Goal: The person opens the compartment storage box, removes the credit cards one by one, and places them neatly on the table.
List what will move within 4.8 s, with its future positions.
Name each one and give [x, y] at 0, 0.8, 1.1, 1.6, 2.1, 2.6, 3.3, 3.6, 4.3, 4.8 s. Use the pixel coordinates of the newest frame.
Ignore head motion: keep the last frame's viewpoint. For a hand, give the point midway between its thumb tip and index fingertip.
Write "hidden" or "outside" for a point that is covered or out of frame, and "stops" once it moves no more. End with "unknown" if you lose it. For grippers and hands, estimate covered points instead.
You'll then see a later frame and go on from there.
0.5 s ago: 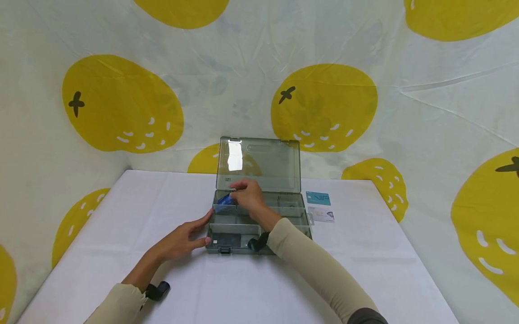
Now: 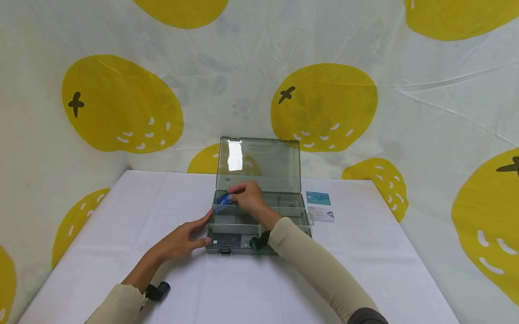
blue credit card: [227, 201] [237, 192] [247, 193] [272, 196] [295, 201] [319, 209] [330, 224] [327, 232] stops
right hand: [234, 196] [251, 187] [262, 189] [289, 192] [314, 198] [337, 206] [348, 223] [345, 230] [351, 228] [325, 216]

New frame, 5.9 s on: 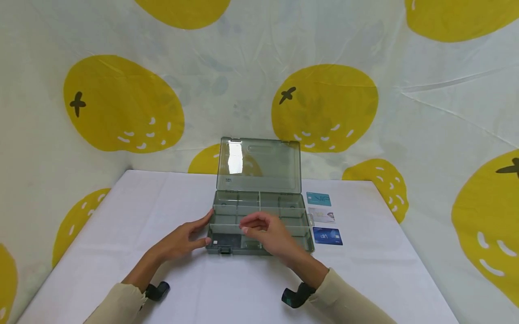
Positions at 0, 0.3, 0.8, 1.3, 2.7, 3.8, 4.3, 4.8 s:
black credit card: [227, 241] [227, 241] [227, 241] [225, 241] [223, 237] [221, 237] [224, 234] [244, 229]
right hand: [246, 228] [232, 231] [221, 234] [223, 234] [228, 231] [227, 236] [234, 233] [259, 229]

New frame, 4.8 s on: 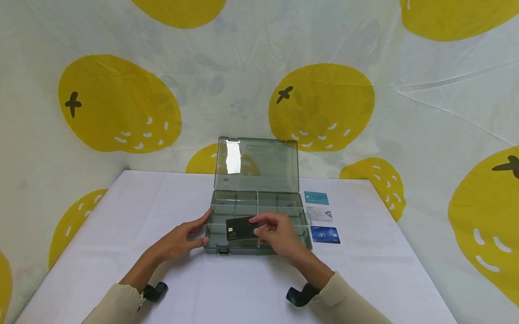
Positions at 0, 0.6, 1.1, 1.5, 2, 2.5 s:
black credit card: [242, 229] [288, 229] [315, 235] [331, 246] [332, 256] [331, 258]
right hand: [257, 229] [305, 228] [332, 234] [347, 245] [347, 256] [350, 258]

